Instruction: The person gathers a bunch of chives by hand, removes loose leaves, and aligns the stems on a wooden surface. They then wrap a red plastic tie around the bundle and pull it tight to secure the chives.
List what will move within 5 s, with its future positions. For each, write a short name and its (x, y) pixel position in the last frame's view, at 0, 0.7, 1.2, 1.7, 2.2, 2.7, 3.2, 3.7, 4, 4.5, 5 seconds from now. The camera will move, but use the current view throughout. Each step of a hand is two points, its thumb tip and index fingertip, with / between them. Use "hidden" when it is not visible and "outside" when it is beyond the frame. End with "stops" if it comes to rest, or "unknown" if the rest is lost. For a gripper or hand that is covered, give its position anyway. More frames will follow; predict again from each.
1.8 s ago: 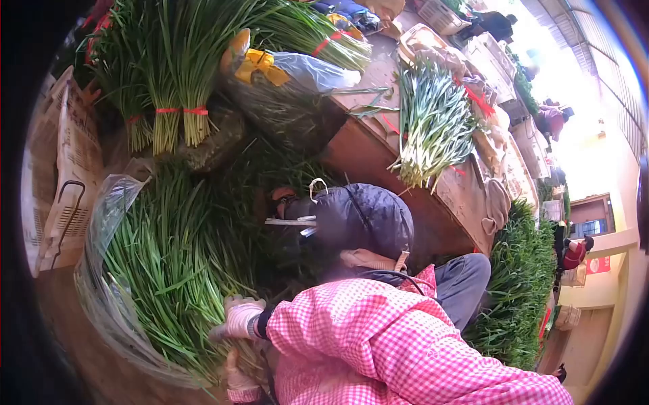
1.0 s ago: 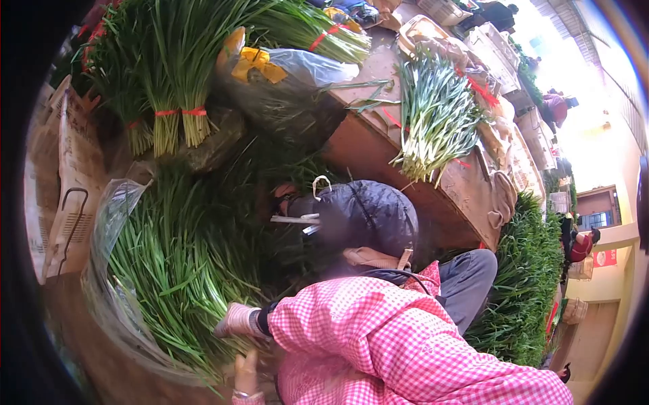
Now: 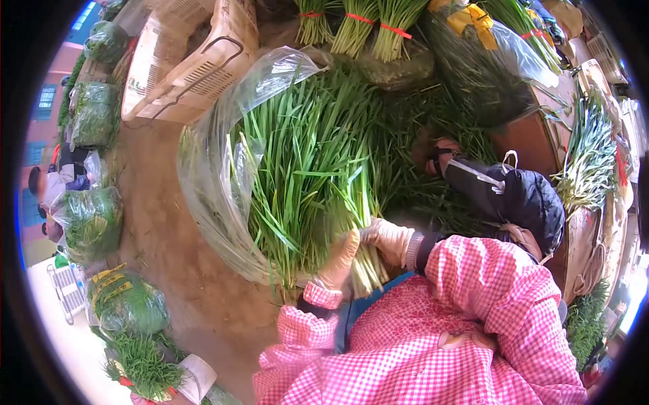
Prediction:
bunch of green chives: (357, 202) (357, 190) (481, 163) (585, 141) (552, 192) (557, 215) (551, 230) (536, 236) (551, 222) (547, 192) (598, 147)
left hand: (348, 229)/(367, 228) (374, 223)/(379, 204) (373, 224)/(377, 201) (443, 165)/(467, 172) (431, 75)/(496, 68) (446, 113)/(521, 78) (452, 119)/(511, 132) (490, 159)/(482, 145) (480, 117)/(523, 117) (484, 67)/(509, 58) (624, 106)/(590, 50)
right hand: (347, 237)/(343, 235) (354, 231)/(353, 233) (523, 236)/(497, 225) (595, 279)/(573, 207) (551, 344)/(560, 290) (564, 324)/(582, 276) (587, 305)/(599, 266) (585, 304)/(595, 265) (587, 305)/(598, 268) (557, 308)/(554, 259) (557, 255)/(594, 154)

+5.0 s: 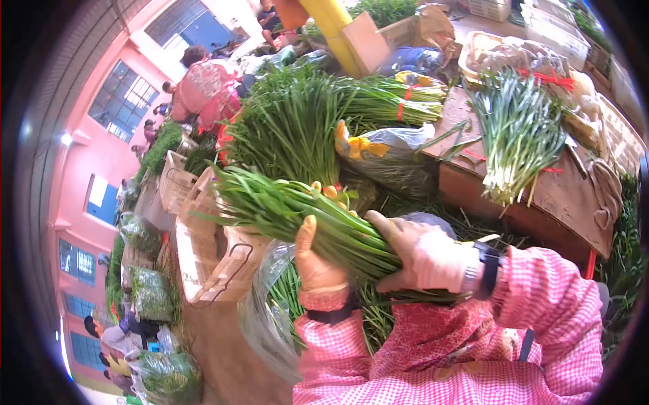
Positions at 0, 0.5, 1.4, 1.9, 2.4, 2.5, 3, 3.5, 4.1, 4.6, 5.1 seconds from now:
bunch of green chives: (340, 233) (410, 199) (447, 211) (425, 236) (489, 255) (463, 249) (417, 235) (350, 274) (366, 252) (391, 256) (363, 256)
left hand: (310, 219)/(316, 187) (463, 196)/(450, 115) (435, 129)/(432, 106) (359, 162)/(355, 147) (479, 221)/(475, 184) (424, 189)/(415, 176) (291, 192)/(291, 174) (243, 295)/(252, 283) (294, 313)/(303, 306) (290, 309)/(300, 300) (294, 308)/(304, 299)
right hand: (386, 287)/(377, 216) (440, 275)/(406, 224) (459, 281)/(449, 240) (450, 305)/(440, 260) (486, 234)/(486, 215) (502, 215)/(501, 202) (458, 282)/(468, 224) (496, 234)/(487, 233) (508, 252)/(504, 244) (477, 260)/(463, 246) (520, 252)/(517, 243)

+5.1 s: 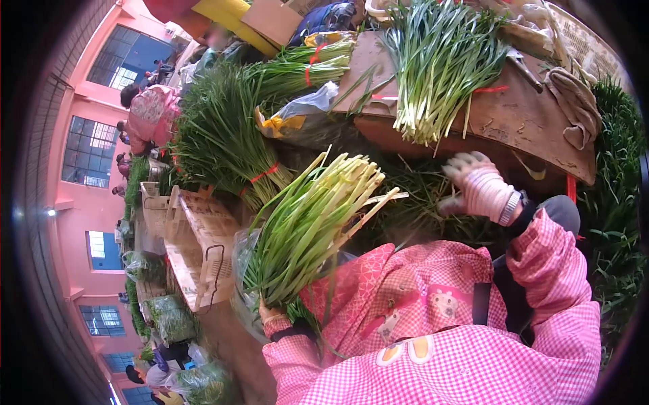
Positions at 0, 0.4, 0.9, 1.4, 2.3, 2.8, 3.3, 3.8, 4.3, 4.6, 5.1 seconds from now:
bunch of green chives: (309, 228) (312, 229) (316, 226) (318, 231) (322, 232) (321, 232) (329, 238) (326, 233) (332, 240) (320, 250) (296, 253)
left hand: (258, 293)/(266, 282) (254, 295)/(261, 285) (255, 290)/(262, 281) (254, 290)/(260, 281) (249, 286)/(255, 276) (252, 284)/(256, 276) (244, 279)/(248, 271) (252, 282)/(256, 270) (240, 278)/(246, 268) (233, 278)/(241, 268) (204, 275)/(203, 263)
right hand: (436, 203)/(440, 189) (398, 233)/(392, 230) (418, 217)/(418, 179) (370, 258)/(369, 251) (348, 349)/(341, 336) (349, 248)/(349, 239) (488, 235)/(473, 217) (369, 255)/(355, 235) (425, 236)/(418, 224) (364, 272)/(379, 263) (347, 246)/(348, 241)

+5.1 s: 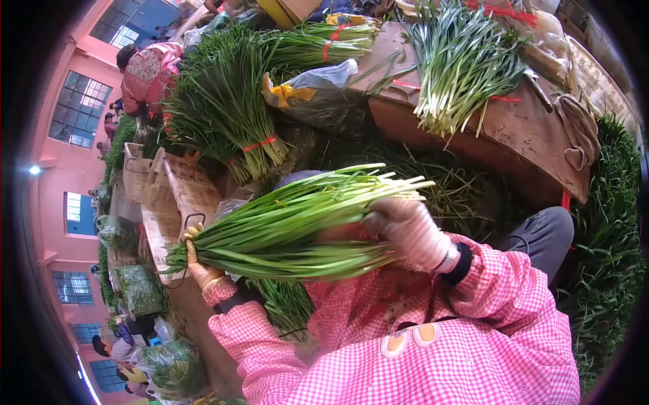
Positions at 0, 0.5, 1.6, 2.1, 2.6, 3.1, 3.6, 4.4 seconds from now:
bunch of green chives: (299, 225) (311, 225) (315, 214) (314, 220) (314, 221) (318, 220) (311, 224) (302, 232)
left hand: (185, 242)/(186, 228) (212, 254)/(215, 243) (230, 267)/(241, 257) (232, 268)/(240, 258) (232, 265)/(238, 255) (236, 265)/(243, 255) (226, 261)/(232, 253) (213, 257)/(217, 248)
right hand: (368, 219)/(366, 215) (487, 199)/(487, 187) (386, 235)/(391, 222) (434, 228)/(442, 218) (385, 243)/(381, 231) (507, 191)/(503, 184) (451, 220)/(446, 206) (324, 225)/(309, 213)

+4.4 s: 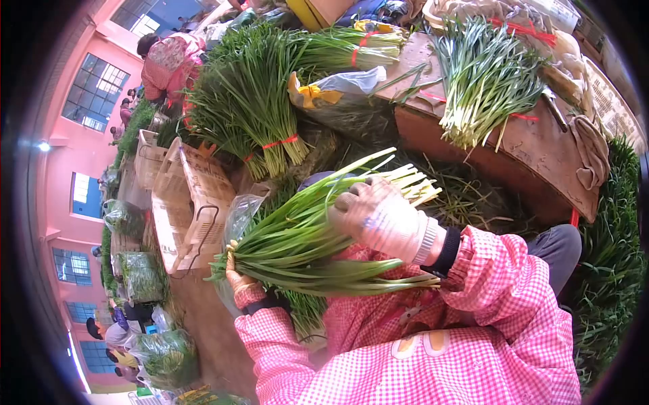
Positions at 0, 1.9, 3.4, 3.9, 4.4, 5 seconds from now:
bunch of green chives: (319, 233) (325, 240) (299, 247) (317, 241) (321, 243) (325, 243)
left hand: (227, 250)/(232, 241) (218, 254)/(221, 242) (196, 252)/(194, 242) (205, 253)/(210, 242) (216, 262)/(219, 250) (225, 261)/(230, 253)
right hand: (353, 224)/(339, 211) (506, 213)/(505, 210) (327, 219)/(321, 214) (490, 174)/(486, 171) (407, 226)/(403, 216) (417, 219)/(412, 206)

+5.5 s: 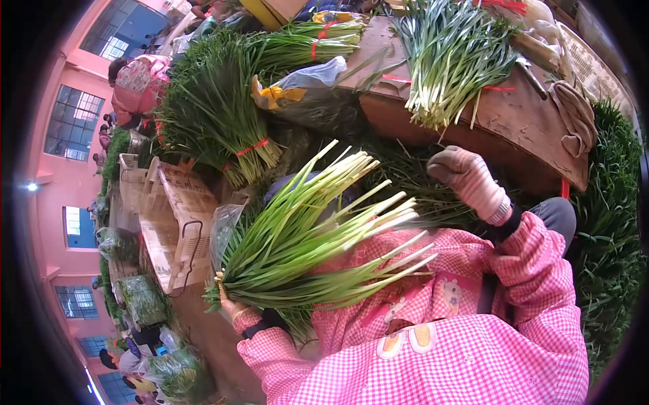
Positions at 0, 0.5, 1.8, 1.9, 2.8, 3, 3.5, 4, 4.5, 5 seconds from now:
bunch of green chives: (309, 243) (308, 245) (309, 252) (312, 251) (309, 247) (306, 250) (308, 255) (300, 254) (311, 252) (303, 252)
right hand: (428, 180)/(427, 170) (426, 217)/(415, 218) (387, 211)/(380, 207) (418, 186)/(416, 184) (388, 205)/(382, 192) (350, 221)/(348, 206) (453, 197)/(450, 192) (336, 225)/(334, 217) (465, 170)/(461, 168) (367, 216)/(365, 211)

